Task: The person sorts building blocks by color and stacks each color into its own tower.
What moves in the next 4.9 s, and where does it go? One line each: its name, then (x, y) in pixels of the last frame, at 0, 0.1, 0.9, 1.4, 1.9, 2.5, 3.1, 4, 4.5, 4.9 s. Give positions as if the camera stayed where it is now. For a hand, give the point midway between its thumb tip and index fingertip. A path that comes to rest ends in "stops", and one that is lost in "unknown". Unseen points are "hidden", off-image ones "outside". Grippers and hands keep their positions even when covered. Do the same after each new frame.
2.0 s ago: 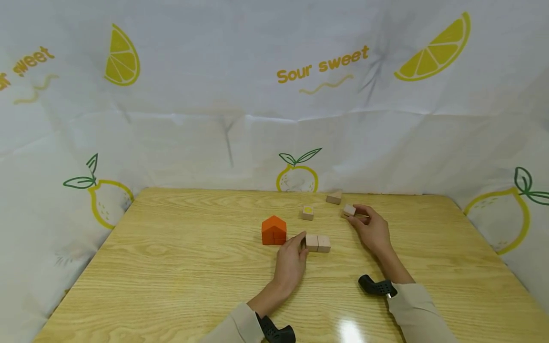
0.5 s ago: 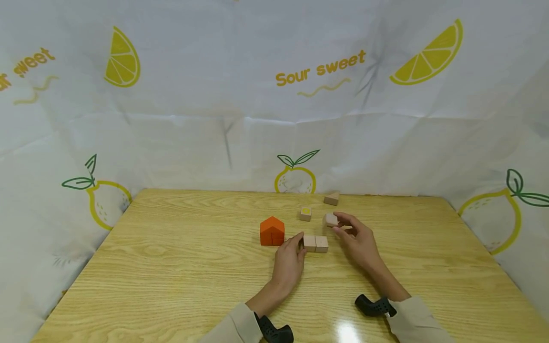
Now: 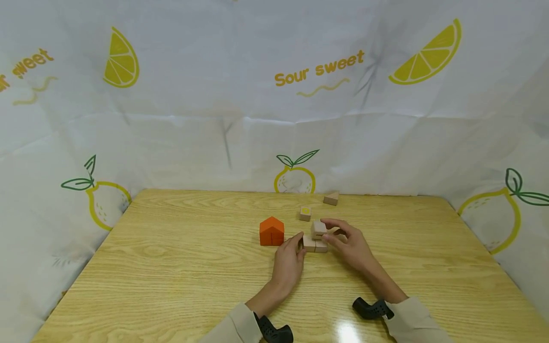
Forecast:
right hand: (330, 230) (329, 231) (323, 236) (322, 237) (322, 237) (322, 238) (322, 238) (322, 237) (323, 237) (332, 224)

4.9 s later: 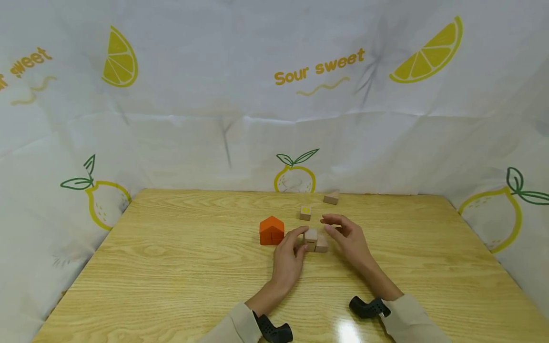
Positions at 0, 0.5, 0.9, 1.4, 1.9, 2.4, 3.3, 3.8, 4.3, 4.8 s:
wooden cube with yellow top: (305, 212) (305, 212) (305, 212) (305, 212) (305, 212) (309, 213) (320, 220) (324, 224) (325, 229) (324, 234)
right hand: (332, 223) (328, 220) (321, 217) (316, 213) (315, 212) (318, 213) (331, 219) (337, 223) (338, 230) (337, 234)

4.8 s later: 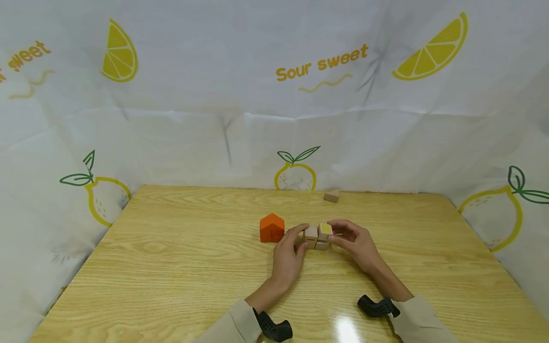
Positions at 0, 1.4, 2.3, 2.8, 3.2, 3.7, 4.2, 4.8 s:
right hand: (337, 232) (336, 235) (337, 232) (348, 211) (345, 204) (338, 201) (338, 202) (340, 208)

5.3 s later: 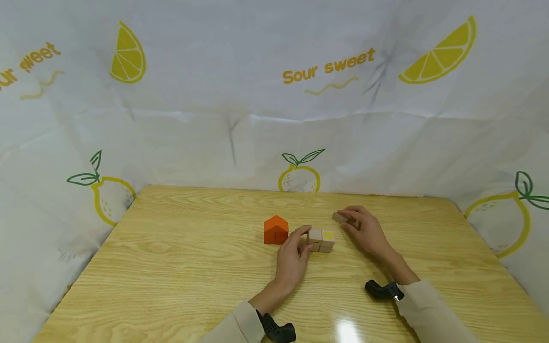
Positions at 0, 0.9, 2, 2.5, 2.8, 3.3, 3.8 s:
wooden triangular block: (341, 218) (343, 217) (342, 218) (338, 218) (334, 220) (326, 229) (321, 231)
right hand: (348, 219) (351, 219) (352, 220) (349, 217) (345, 222) (337, 230) (332, 232)

